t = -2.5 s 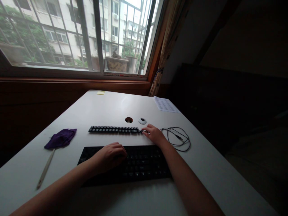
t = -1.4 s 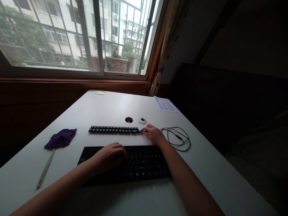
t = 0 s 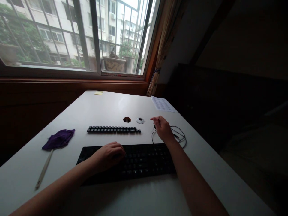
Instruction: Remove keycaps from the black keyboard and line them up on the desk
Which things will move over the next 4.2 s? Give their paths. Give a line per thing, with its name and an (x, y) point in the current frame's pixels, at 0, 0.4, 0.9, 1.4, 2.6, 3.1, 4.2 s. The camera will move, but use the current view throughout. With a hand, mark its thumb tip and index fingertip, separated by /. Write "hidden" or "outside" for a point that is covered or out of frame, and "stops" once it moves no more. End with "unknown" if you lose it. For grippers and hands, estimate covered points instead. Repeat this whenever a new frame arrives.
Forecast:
black keycap puller with metal tips: (157, 123) (165, 137) (163, 140) (165, 141) (143, 155) (141, 159) (139, 162)
black keycap: hidden hidden hidden (158, 148) (127, 154) stops
left hand: (123, 156)/(125, 158) (124, 156)/(126, 158) (124, 156)/(126, 158) (124, 156)/(125, 159) (124, 158)/(129, 152) (125, 160)/(128, 155) (124, 160)/(128, 155)
right hand: (155, 118)/(152, 121) (162, 133)/(161, 139) (158, 138)/(160, 144) (161, 136)/(165, 148) (134, 155)/(137, 159) (132, 162)/(136, 163) (131, 166)/(132, 166)

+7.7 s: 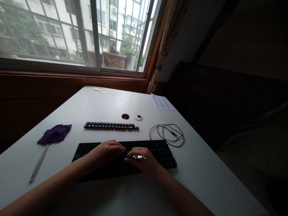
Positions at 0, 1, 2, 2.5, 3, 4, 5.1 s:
black keycap puller with metal tips: (135, 157) (137, 155) (137, 156) (137, 156) (137, 157) (145, 154) (147, 142)
black keycap: hidden (122, 154) (121, 154) (116, 144) (118, 145) (119, 146) (138, 138)
left hand: (122, 154)/(126, 153) (117, 154)/(126, 151) (120, 155)/(125, 153) (118, 148)/(120, 145) (118, 150)/(120, 145) (118, 152)/(117, 144) (121, 156)/(124, 154)
right hand: (125, 162)/(127, 161) (128, 160)/(130, 158) (127, 162)/(128, 160) (129, 160)/(131, 162) (129, 161)/(131, 163) (139, 149)/(133, 147) (141, 140)/(139, 137)

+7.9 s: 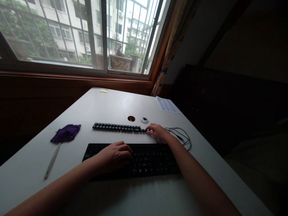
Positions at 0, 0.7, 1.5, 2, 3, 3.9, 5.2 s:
black keycap puller with metal tips: (151, 131) (150, 131) (150, 131) (151, 131) (169, 132) (179, 142) (174, 141)
right hand: (147, 132)/(145, 130) (145, 133)/(144, 130) (145, 133)/(143, 130) (147, 133)/(145, 130) (170, 125)/(165, 128) (173, 137)/(176, 145) (168, 138)/(172, 150)

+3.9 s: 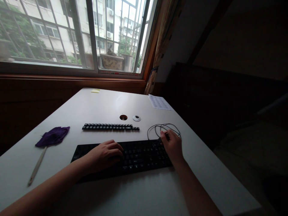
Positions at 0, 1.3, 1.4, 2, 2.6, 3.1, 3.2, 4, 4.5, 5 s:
black keycap puller with metal tips: (167, 136) (164, 136) (164, 136) (145, 145) (136, 152) (136, 152) (136, 152) (139, 149) (141, 149) (138, 153)
left hand: (120, 160)/(123, 158) (119, 160)/(123, 158) (119, 160)/(123, 158) (121, 160)/(127, 154) (122, 162)/(130, 159) (122, 162)/(123, 162) (122, 162)/(124, 163) (119, 161)/(123, 159) (118, 156)/(122, 153) (117, 154)/(123, 150)
right hand: (161, 132)/(164, 139) (158, 133)/(162, 145) (159, 133)/(162, 144) (139, 141)/(144, 152) (129, 149)/(132, 159) (129, 150)/(132, 159) (129, 149)/(132, 159) (132, 146)/(136, 158) (135, 146)/(133, 153) (128, 154)/(128, 153)

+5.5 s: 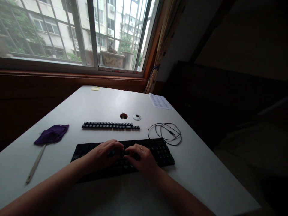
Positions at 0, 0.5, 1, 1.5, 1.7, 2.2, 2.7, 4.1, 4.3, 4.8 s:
black keycap puller with metal tips: (136, 155) (135, 155) (145, 140) (151, 122) (149, 121) (149, 124) (148, 124) stops
black keycap: (123, 153) (123, 153) (135, 139) (145, 125) (143, 124) (144, 127) (142, 127) stops
left hand: (118, 155)/(123, 149) (118, 156)/(123, 150) (118, 153)/(123, 148) (118, 155)/(124, 154) (119, 155)/(125, 154) (118, 153)/(124, 150) (119, 155)/(125, 153) stops
right hand: (126, 157)/(126, 152) (126, 157)/(125, 151) (138, 143)/(137, 138) (147, 127)/(146, 125) (145, 126)/(145, 124) (146, 128)/(145, 127) (144, 129)/(143, 126) stops

